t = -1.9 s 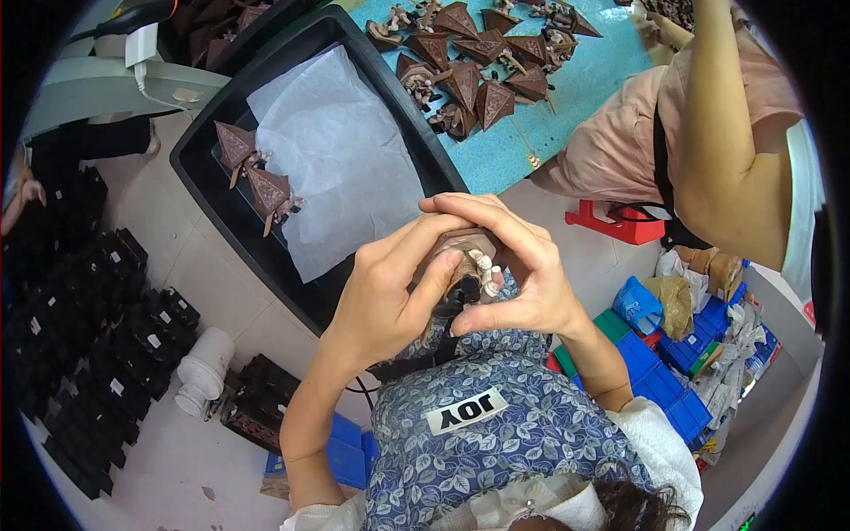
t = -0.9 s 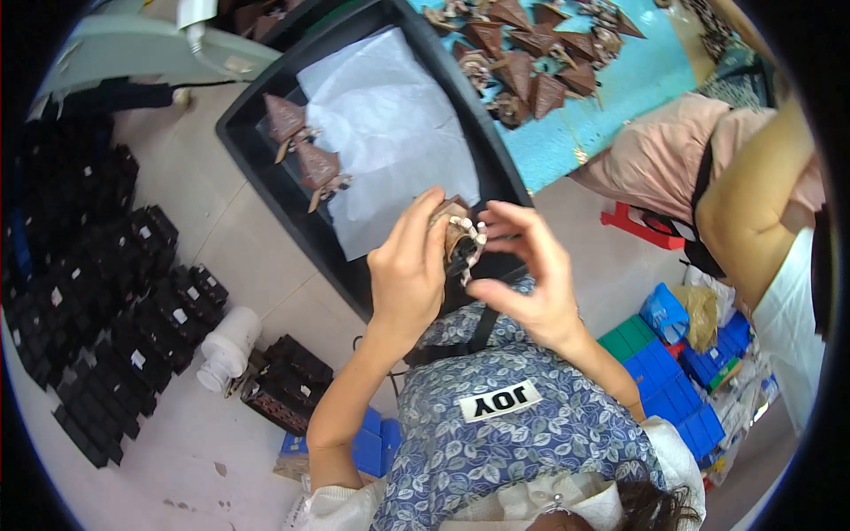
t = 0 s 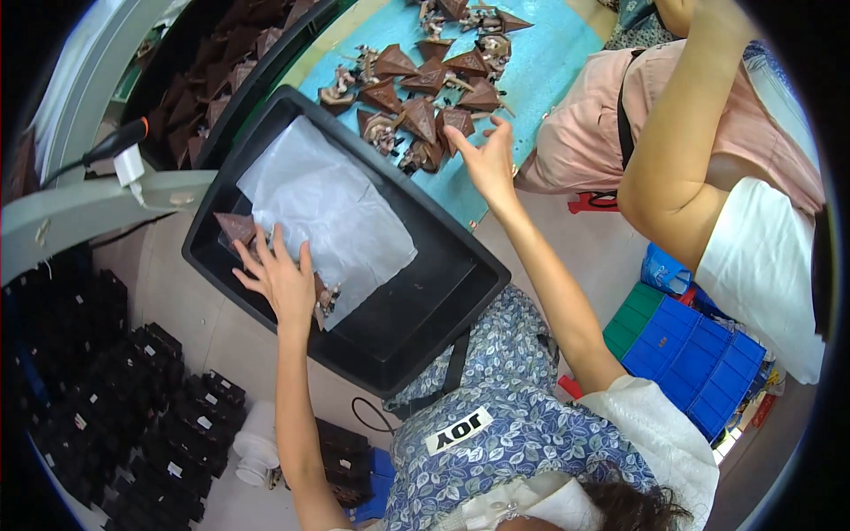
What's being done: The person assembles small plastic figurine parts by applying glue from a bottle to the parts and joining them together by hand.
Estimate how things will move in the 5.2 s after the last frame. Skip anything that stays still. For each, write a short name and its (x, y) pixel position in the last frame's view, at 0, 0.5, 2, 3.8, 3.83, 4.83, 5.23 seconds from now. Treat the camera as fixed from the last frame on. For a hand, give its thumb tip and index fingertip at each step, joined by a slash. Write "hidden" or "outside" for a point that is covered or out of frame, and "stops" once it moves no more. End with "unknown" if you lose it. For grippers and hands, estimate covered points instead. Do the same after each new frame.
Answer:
brown pyramid-headed figurine: (456, 125) (429, 184) (353, 308) (339, 317) stops
brown pyramid-headed figurine: (422, 155) (422, 155) (422, 155) (388, 268) (385, 273) (381, 336) (382, 340)
left hand: (302, 246)/(275, 229) (438, 201)/(415, 162) (351, 302)/(334, 302) (344, 243)/(377, 225) (348, 249)/(376, 228) (360, 320)/(338, 307) (288, 230)/(247, 217)
right hand: (458, 130)/(491, 119) (476, 211)/(482, 161) (387, 317)/(385, 302) (420, 305)/(419, 277) (421, 309)/(419, 282) (398, 345)/(391, 322) (401, 337)/(389, 309)

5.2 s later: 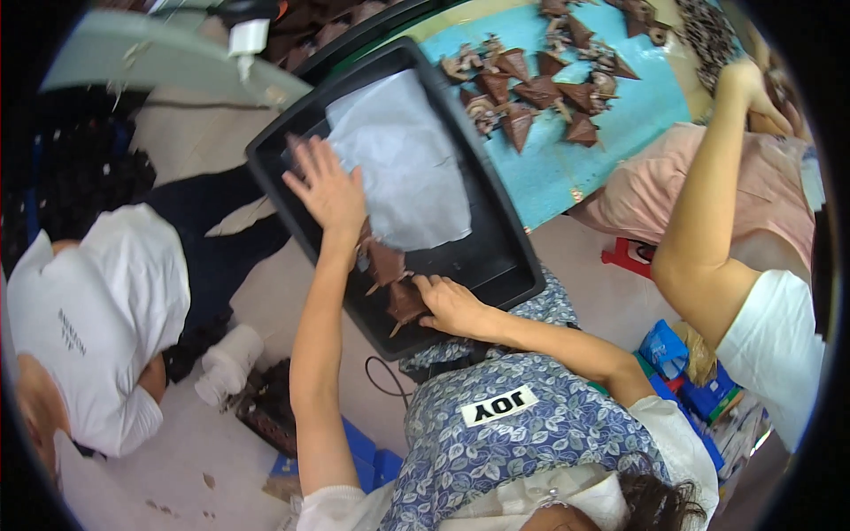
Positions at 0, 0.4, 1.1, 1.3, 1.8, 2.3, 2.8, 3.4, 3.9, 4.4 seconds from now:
brown pyramid-headed figurine: (481, 112) (490, 108) (469, 213) (463, 206) (388, 151) (339, 131) stops
brown pyramid-headed figurine: (517, 123) (517, 123) (517, 123) (517, 123) (517, 123) (517, 123) (524, 140) (457, 219) (442, 241) (450, 233)
left hand: (362, 166)/(329, 137) (444, 184)/(417, 153) (425, 170)/(475, 172) (416, 170)/(462, 169) (369, 159)/(361, 149) (370, 167)/(358, 135) (473, 198)/(474, 142) (409, 200)/(459, 190) (403, 200)/(441, 208) (414, 188)/(437, 194)
right hand: (426, 306)/(427, 275) (492, 113)/(507, 103) (490, 210)/(496, 215) (474, 250)/(495, 216) (410, 177)/(410, 158) (378, 151)/(387, 132) (510, 142)/(531, 136) (482, 222)/(477, 210) (462, 273)/(470, 239) (472, 260)/(472, 227)

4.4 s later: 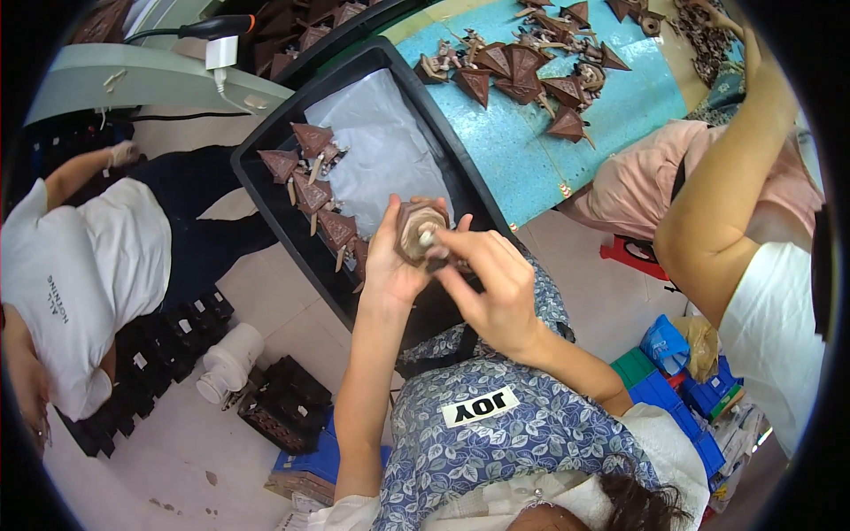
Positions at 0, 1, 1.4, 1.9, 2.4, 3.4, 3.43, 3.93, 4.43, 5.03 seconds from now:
brown pyramid-headed figurine: (424, 235) (350, 170) stops
brown pyramid-headed figurine: (433, 66) (453, 33) (442, 175) (438, 206) (401, 220) (379, 212) stops
brown pyramid-headed figurine: (473, 84) (473, 84) (473, 84) (473, 84) (473, 84) (441, 135) (446, 135) (473, 162) (466, 203) (461, 216)
left hand: (390, 191)/(412, 196) (430, 179)/(406, 144) (396, 129)/(432, 133) (404, 169)/(436, 161) (388, 214)/(379, 202) (436, 150)/(457, 145) (439, 151)/(454, 145) (462, 193)/(436, 174) (437, 170)/(483, 177) (418, 173)/(449, 172)
right hand: (445, 261)/(442, 229) (459, 63)/(463, 49) (458, 182)/(464, 191) (450, 253)/(466, 217) (425, 237)/(428, 221) (480, 177)/(475, 174) (479, 177)/(475, 172) (489, 211)/(505, 181) (492, 247)/(486, 172) (467, 261)/(496, 215)

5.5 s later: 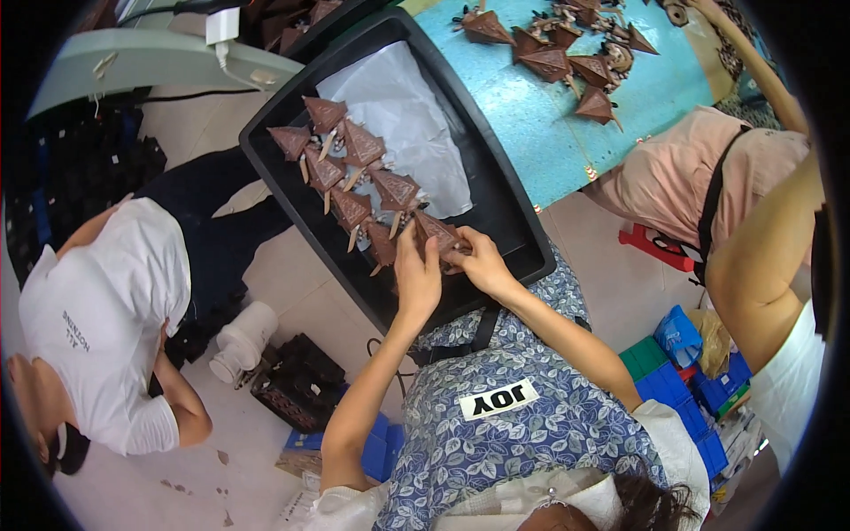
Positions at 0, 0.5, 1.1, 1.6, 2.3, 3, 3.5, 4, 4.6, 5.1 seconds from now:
brown pyramid-headed figurine: (485, 28) (485, 28) (446, 58) (322, 250) (335, 241) (367, 221) (380, 293) (432, 330) (482, 326) (486, 326)
left hand: (430, 236)/(417, 222) (432, 252)/(407, 216) (436, 240)/(393, 200) (368, 300)/(329, 295) (353, 310)/(326, 301) (382, 290)/(372, 287) (422, 290)/(394, 291) (363, 237)/(422, 232) (420, 223)/(476, 241) (449, 234)/(486, 241)
right hand: (447, 252)/(446, 234) (449, 235)/(466, 229) (444, 64)/(452, 37) (361, 278)/(345, 164) (343, 253)/(370, 156) (393, 199)/(392, 165) (406, 241)/(400, 220) (454, 330)/(462, 293) (466, 331)/(483, 318) (460, 344)/(496, 323)

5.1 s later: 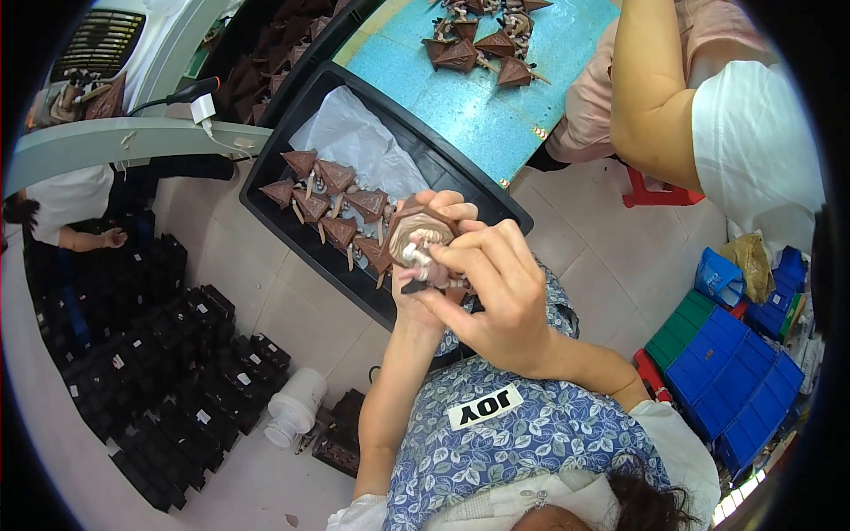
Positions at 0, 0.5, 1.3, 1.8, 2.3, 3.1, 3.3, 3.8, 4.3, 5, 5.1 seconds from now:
brown pyramid-headed figurine: (421, 244) (425, 242) (443, 258) (429, 262) (439, 266) stops
brown pyramid-headed figurine: (457, 56) (457, 56) (457, 56) (457, 56) (445, 67) (418, 180) (408, 191) (322, 173) (330, 187) (313, 135) (311, 135)
left hand: (398, 205)/(425, 198) (404, 248)/(406, 242) (404, 258)/(408, 225) (363, 185)/(344, 162) (401, 162)/(370, 144) (374, 167)/(403, 146) (370, 172)/(392, 161) (283, 166)/(307, 146) (304, 180)/(342, 157) (341, 118)/(323, 123) (340, 118)/(321, 123)
right hand: (433, 293)/(447, 255) (446, 261)/(445, 241) (471, 261)/(465, 246) (442, 250)/(439, 223) (440, 83)/(451, 49) (430, 210)/(442, 189) (441, 232)/(435, 199) (343, 182)/(338, 160) (352, 165)/(343, 143) (448, 128)/(448, 109) (454, 126)/(453, 110)

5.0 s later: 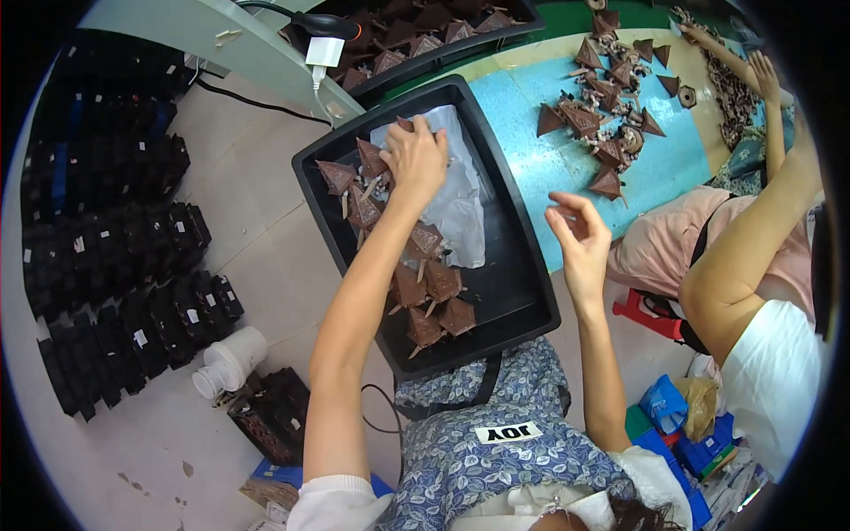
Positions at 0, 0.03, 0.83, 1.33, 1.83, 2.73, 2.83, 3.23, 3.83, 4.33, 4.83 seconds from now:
brown pyramid-headed figurine: (582, 121) (582, 121) (559, 146) (523, 264) (516, 294) (450, 183) (447, 176) (452, 183) stops
brown pyramid-headed figurine: (550, 121) (550, 121) (550, 121) (550, 121) (550, 121) (550, 121) (550, 121) (549, 121) (523, 246) (532, 276) (534, 294)
left hand: (441, 133)/(418, 127) (438, 132)/(416, 125) (510, 175)/(486, 147) (469, 206)/(525, 215) (475, 223)/(504, 245) (439, 212)/(431, 184) (441, 213)/(435, 179) (451, 219)/(445, 179) (474, 213)/(531, 209) (471, 220)/(521, 238) (471, 228)/(520, 230)
right hand: (546, 214)/(554, 196) (551, 214)/(556, 199) (549, 155)/(563, 124) (528, 284)/(532, 278) (532, 340)/(569, 312) (447, 203)/(448, 192) (446, 201)/(450, 190) (573, 120)/(571, 104) (527, 276)/(541, 248) (530, 314)/(544, 296) (519, 323)/(542, 305)

